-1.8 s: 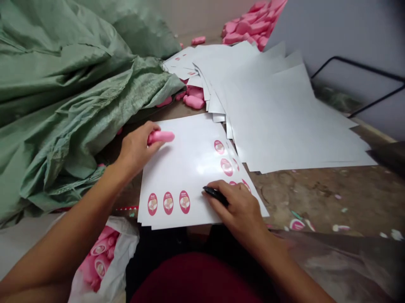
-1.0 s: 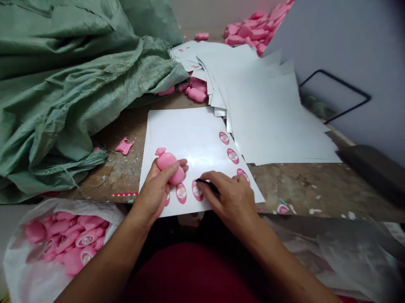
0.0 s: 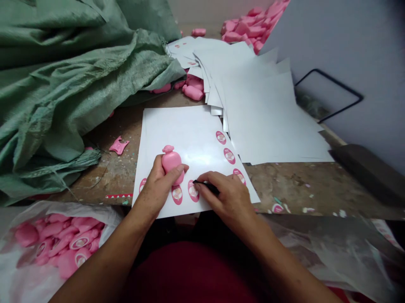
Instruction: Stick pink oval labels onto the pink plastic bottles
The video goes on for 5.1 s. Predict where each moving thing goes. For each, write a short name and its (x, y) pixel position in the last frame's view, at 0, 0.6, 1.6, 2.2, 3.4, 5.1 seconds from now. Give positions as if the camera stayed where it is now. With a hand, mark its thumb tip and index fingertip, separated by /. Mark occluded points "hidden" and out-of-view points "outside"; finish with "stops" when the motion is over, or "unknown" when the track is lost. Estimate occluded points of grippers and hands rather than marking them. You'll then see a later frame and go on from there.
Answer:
black craft knife: (207, 186) (207, 185) (232, 205) (234, 191) (227, 189) (215, 183)
pink plastic bottle: (173, 165) (171, 164) (169, 164) (197, 198) (198, 200) hidden
pink oval label: (194, 191) (194, 191) (199, 194) (208, 205) (202, 204) hidden
left hand: (183, 163)/(175, 155) (180, 162)/(173, 154) (177, 160)/(173, 154) (188, 177)/(200, 174) (210, 202)/(203, 178) (127, 109)/(128, 106)
right hand: (200, 182)/(199, 184) (203, 180)/(202, 183) (209, 210)/(203, 194) (214, 194)/(221, 186) (215, 187)/(214, 183) (208, 182)/(206, 183)

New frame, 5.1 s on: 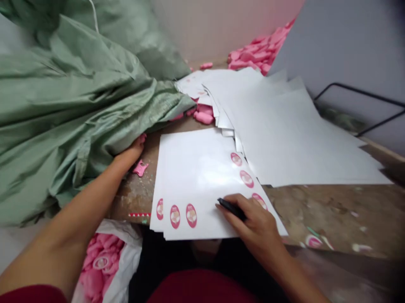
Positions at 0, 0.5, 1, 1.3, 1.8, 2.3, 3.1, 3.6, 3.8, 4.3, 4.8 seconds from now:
black craft knife: (232, 209) (209, 213) (207, 213) (207, 213) (206, 210) (206, 209) (225, 221) (227, 211) (225, 212) (226, 216) (226, 218)
pink plastic bottle: hidden (178, 192) (177, 193) (178, 194) (176, 193) (177, 193) (176, 191) (195, 217) (198, 219) (199, 219) (202, 222)
pink oval label: (191, 215) (191, 215) (191, 215) (191, 215) (191, 215) (191, 215) (202, 224) (206, 222) (208, 223) (209, 226) (209, 231)
left hand: (150, 139)/(150, 136) (181, 192)/(181, 184) (179, 189)/(176, 182) (179, 189)/(178, 182) (175, 187)/(177, 182) (177, 187)/(178, 181) (176, 186)/(177, 180) (187, 197)/(198, 193) (185, 196)/(201, 194) (216, 231)/(203, 198) (186, 197)/(207, 197)
right hand: (223, 207)/(222, 208) (205, 211)/(204, 211) (203, 208)/(204, 213) (200, 209)/(201, 212) (199, 205)/(201, 208) (200, 204)/(200, 208) (203, 227)/(205, 220) (211, 214)/(217, 201) (217, 214)/(218, 206) (213, 218)/(221, 207) (211, 218)/(223, 199)

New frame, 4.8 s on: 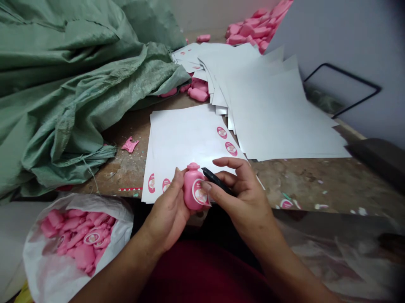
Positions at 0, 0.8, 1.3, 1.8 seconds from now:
left hand: (178, 166)/(199, 166) (184, 169)/(200, 165) (199, 178)/(200, 165) (205, 188)/(197, 166)
right hand: (203, 181)/(215, 165) (203, 180)/(213, 165) (203, 178)/(211, 163) (204, 177)/(203, 164)

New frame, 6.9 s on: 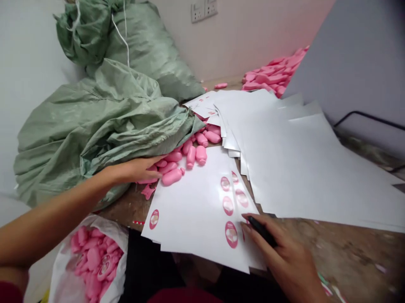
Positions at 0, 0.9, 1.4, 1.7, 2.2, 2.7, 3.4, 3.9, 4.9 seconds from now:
black craft knife: (260, 230) (265, 228) (255, 235) (255, 235) (252, 231) (252, 230) (257, 265) (258, 234) (244, 228)
pink plastic bottle: hidden hidden (210, 211) (212, 212) (215, 213) (212, 211) (210, 210) (219, 227) (218, 231)
pink oval label: (231, 234) (231, 234) (231, 234) (231, 234) (231, 234) (231, 234) (228, 235) (232, 238) (222, 236)
right hand: (248, 225)/(244, 217) (247, 223)/(249, 214) (245, 229)/(241, 226) (245, 226)/(242, 228) (243, 223)/(240, 226) (242, 222)/(240, 225) (238, 259)/(231, 237) (234, 229)/(240, 231) (228, 225)/(235, 220)

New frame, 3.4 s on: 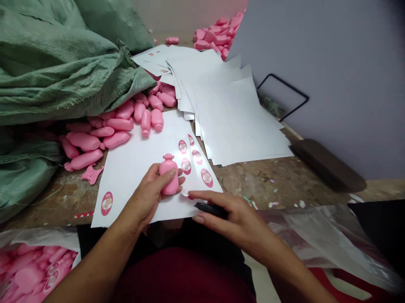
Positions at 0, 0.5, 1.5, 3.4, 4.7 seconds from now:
black craft knife: (211, 210) (213, 184) (201, 183) (208, 175) (203, 160)
pink plastic bottle: (168, 176) (178, 189) (177, 193) hidden hidden
pink plastic bottle: (85, 159) (85, 159) (85, 159) hidden (169, 155)
left hand: (177, 167)/(174, 167) (174, 173)/(182, 169) (173, 179)/(182, 172) unknown
right hand: (196, 211)/(189, 195) (192, 187)/(197, 187) (186, 185)/(192, 178) (201, 171)/(196, 169) (194, 158)/(192, 159)

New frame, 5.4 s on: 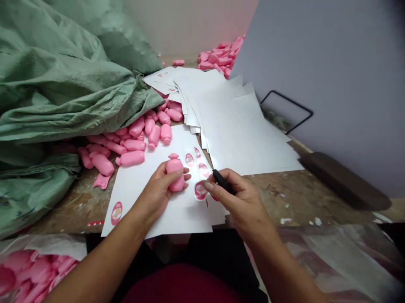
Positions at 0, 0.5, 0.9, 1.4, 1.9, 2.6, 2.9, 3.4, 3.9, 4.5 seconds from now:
black craft knife: (223, 182) (202, 195) (202, 193) (200, 192) (204, 193) (204, 194) (204, 192) (205, 191) (205, 191) (203, 186)
pink plastic bottle: (175, 173) (177, 207) (179, 207) (179, 207) (181, 209) (180, 209) (180, 209) (181, 209) (156, 227) hidden
pink oval label: (201, 190) (181, 214) (182, 210) (182, 211) (186, 211) (184, 211) (184, 209) (184, 210) (157, 228) hidden
left hand: (185, 168)/(181, 163) (166, 181)/(186, 182) (169, 183)/(187, 184) (173, 185)/(188, 183) (178, 192)/(189, 187) (178, 191)/(189, 185) (178, 191)/(188, 185) (193, 208)/(191, 186) (168, 250)/(165, 204) (97, 172)/(104, 160)
right hand: (204, 183)/(209, 188) (187, 200)/(194, 194) (188, 196)/(195, 192) (188, 195)/(193, 191) (190, 197)/(197, 193) (190, 197)/(197, 193) (190, 195)/(197, 192) (195, 192)/(198, 187) (189, 193)/(200, 192) (198, 189)/(200, 189)

